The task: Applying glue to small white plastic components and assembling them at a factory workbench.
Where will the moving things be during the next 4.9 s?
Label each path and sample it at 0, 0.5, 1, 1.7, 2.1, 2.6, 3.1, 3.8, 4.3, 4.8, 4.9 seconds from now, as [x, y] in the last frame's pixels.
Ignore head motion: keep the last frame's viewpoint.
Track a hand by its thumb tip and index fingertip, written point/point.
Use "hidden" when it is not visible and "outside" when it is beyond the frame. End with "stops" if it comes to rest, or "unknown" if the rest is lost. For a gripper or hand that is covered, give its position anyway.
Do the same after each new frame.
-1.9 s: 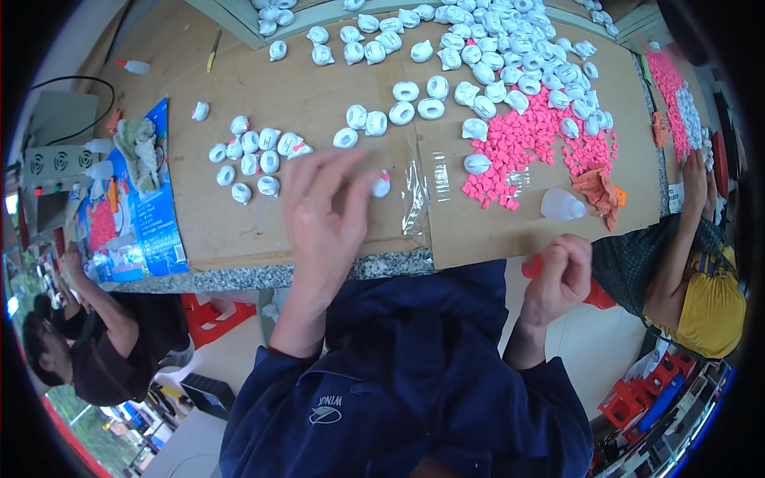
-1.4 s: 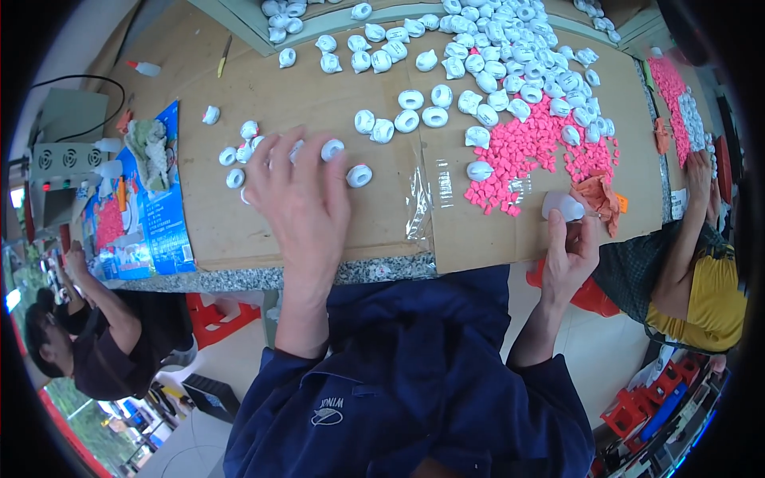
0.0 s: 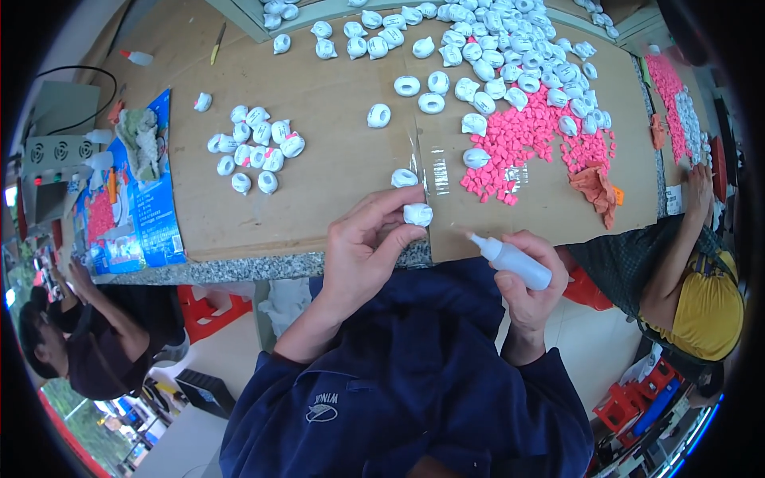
translucent glue bottle: [515, 263] [506, 254] [508, 257] [556, 187] stops
white plastic component: [417, 214] [421, 218] [427, 222] [436, 228] [440, 228] [444, 230] [450, 244] [460, 247] [457, 240] [453, 227] [451, 225]
small pink plastic piece: hidden hidden hidden hidden hidden [467, 231] [461, 245] [465, 254] [463, 247] [455, 234] [455, 233]
right hand: [497, 275]/[507, 231] [483, 265]/[492, 231] [493, 264]/[494, 232] [547, 200]/[574, 183] [488, 209]/[494, 198] [474, 240]/[477, 227] [465, 252]/[468, 235] [465, 256]/[475, 242] [466, 247]/[471, 237] [462, 240]/[469, 226] [461, 242]/[467, 226]

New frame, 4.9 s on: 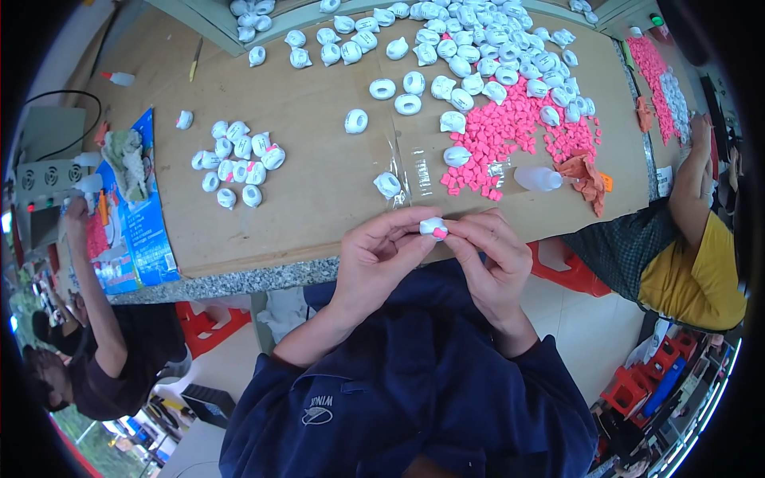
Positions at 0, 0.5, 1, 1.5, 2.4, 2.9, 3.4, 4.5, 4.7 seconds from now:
translucent glue bottle: [538, 178] [538, 178] [538, 178] [534, 180] [510, 251] [505, 244] [502, 245] [540, 179] [540, 179]
white plastic component: [433, 227] [429, 230] [368, 199] [351, 181] stops
white plastic component: [387, 184] [387, 184] [387, 184] [395, 195] [413, 218] [409, 217] [406, 214] [425, 232] [418, 232]
left hand: [428, 242]/[432, 208] [424, 246]/[429, 215] [378, 212]/[372, 185] [398, 220]/[410, 196] [409, 228]/[409, 204] [405, 225]/[406, 200] [403, 223]/[405, 198] [417, 244]/[414, 218] [412, 245]/[408, 217]
right hand: [447, 241]/[451, 225] [443, 245]/[447, 232] [476, 232]/[480, 225] [535, 193]/[552, 174] [489, 263]/[499, 225] [486, 255]/[494, 221] [485, 253]/[493, 219] [494, 217]/[502, 208] [465, 197]/[468, 189]

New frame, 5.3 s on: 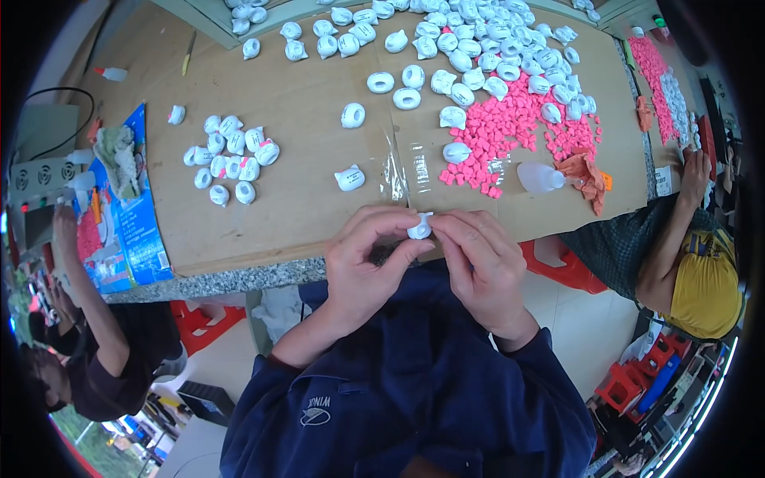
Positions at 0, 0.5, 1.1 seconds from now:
white plastic component: [420, 226] [425, 238] [343, 161]
small pink plastic piece: [430, 221] [434, 245] [349, 157]
left hand: [419, 242]/[413, 217] [418, 252]/[423, 231] [360, 165]/[353, 139]
right hand: [448, 230]/[442, 219] [438, 241]/[442, 230] [506, 222]/[518, 210]

